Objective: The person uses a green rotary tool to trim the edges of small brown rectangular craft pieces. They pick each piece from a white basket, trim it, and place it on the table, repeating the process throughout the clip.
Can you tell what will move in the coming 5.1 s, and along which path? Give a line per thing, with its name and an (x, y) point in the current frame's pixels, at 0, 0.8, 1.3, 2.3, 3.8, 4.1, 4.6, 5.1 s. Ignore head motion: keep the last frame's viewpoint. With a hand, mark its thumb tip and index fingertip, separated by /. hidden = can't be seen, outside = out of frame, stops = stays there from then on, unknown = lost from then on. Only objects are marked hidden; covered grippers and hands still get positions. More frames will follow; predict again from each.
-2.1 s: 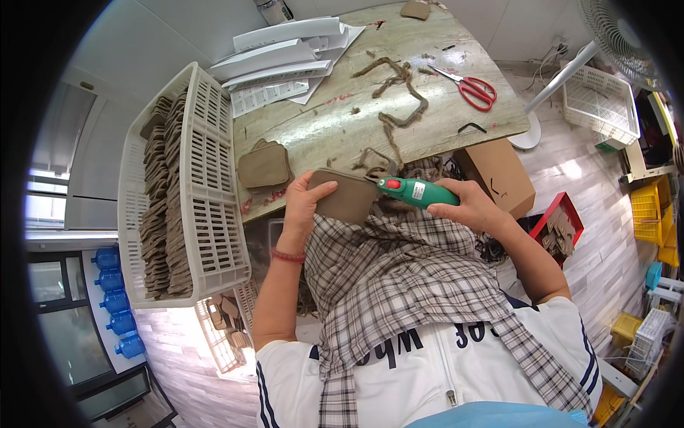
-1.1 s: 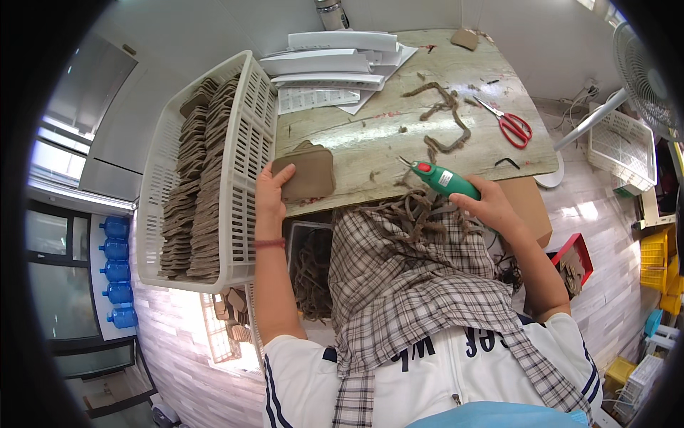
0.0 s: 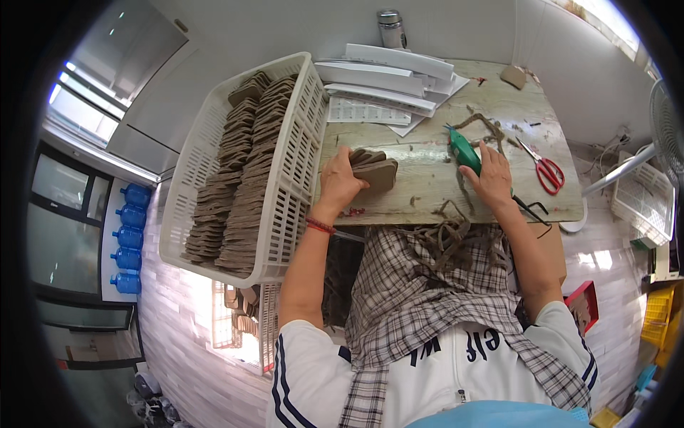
green electric cutter: (466, 153) (474, 168) stops
stack of brown rectangular pieces: (373, 172) (412, 159) (384, 67) (281, 71) (281, 79) hidden hidden hidden
left hand: (366, 184)/(352, 156) (402, 170)/(405, 139) (259, 62)/(269, 56) (292, 94)/(294, 97) (251, 86)/(245, 78) (271, 91)/(253, 82) (259, 105)/(248, 92) (242, 109)/(236, 89)
right hand: (465, 169)/(483, 139) (407, 180)/(411, 136) (393, 73)/(402, 59) (286, 70)/(288, 55) (293, 83)/(293, 69) (266, 70)/(258, 61) (259, 86)/(255, 73) (510, 85)/(512, 72)

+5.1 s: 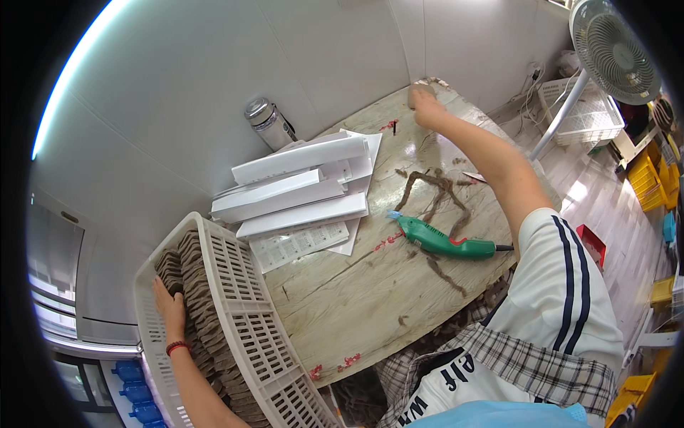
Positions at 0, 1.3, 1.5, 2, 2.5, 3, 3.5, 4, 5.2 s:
brown fur-backed piece with white label: (419, 94) (409, 394) (403, 408) (405, 415) (361, 419) (206, 387) (241, 391) stops
left hand: (174, 295)/(155, 276) (390, 394)/(391, 388) (395, 408)/(397, 399) (384, 425)/(373, 417) (344, 416)/(335, 414) (214, 387)/(209, 386) outside unknown
right hand: (420, 109)/(415, 92) (427, 352)/(408, 340) (425, 370)/(407, 366) (403, 383)/(397, 381) (380, 387)/(370, 380) (435, 334)/(432, 327) (447, 329)/(456, 324) (452, 339)/(451, 334) (438, 350)/(435, 345)

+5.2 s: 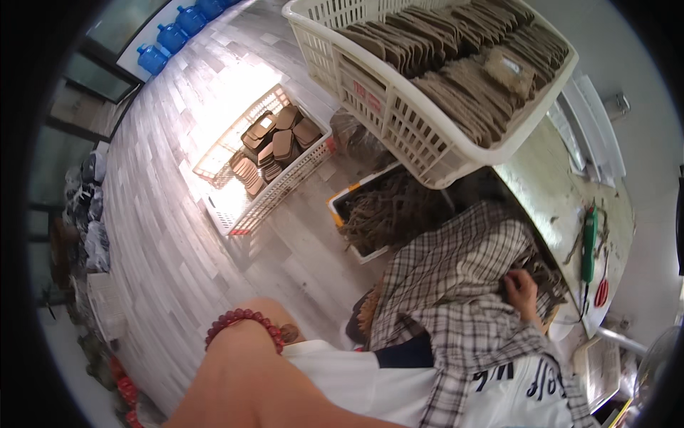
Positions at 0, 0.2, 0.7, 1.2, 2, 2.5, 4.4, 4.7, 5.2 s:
bunch of brown furry trimmings: hidden hidden hidden (539, 278) (520, 262) (410, 189) hidden hidden hidden
scrap bin with white and orange rim: (389, 212) (389, 212) (389, 212) (389, 212) (389, 212) (389, 212) (363, 217) (361, 219) (342, 235)
left hand: outside outside outside (498, 274)/(510, 255) (508, 252)/(508, 251) (403, 198)/(402, 181) (428, 202)/(436, 191) (431, 198)/(437, 188) (393, 211)/(395, 204)
right hand: (509, 278)/(513, 273) (510, 279)/(513, 274) (508, 287)/(512, 281) (530, 307)/(548, 296) (499, 276)/(519, 250) (518, 295)/(532, 280) (547, 217)/(552, 201) unknown

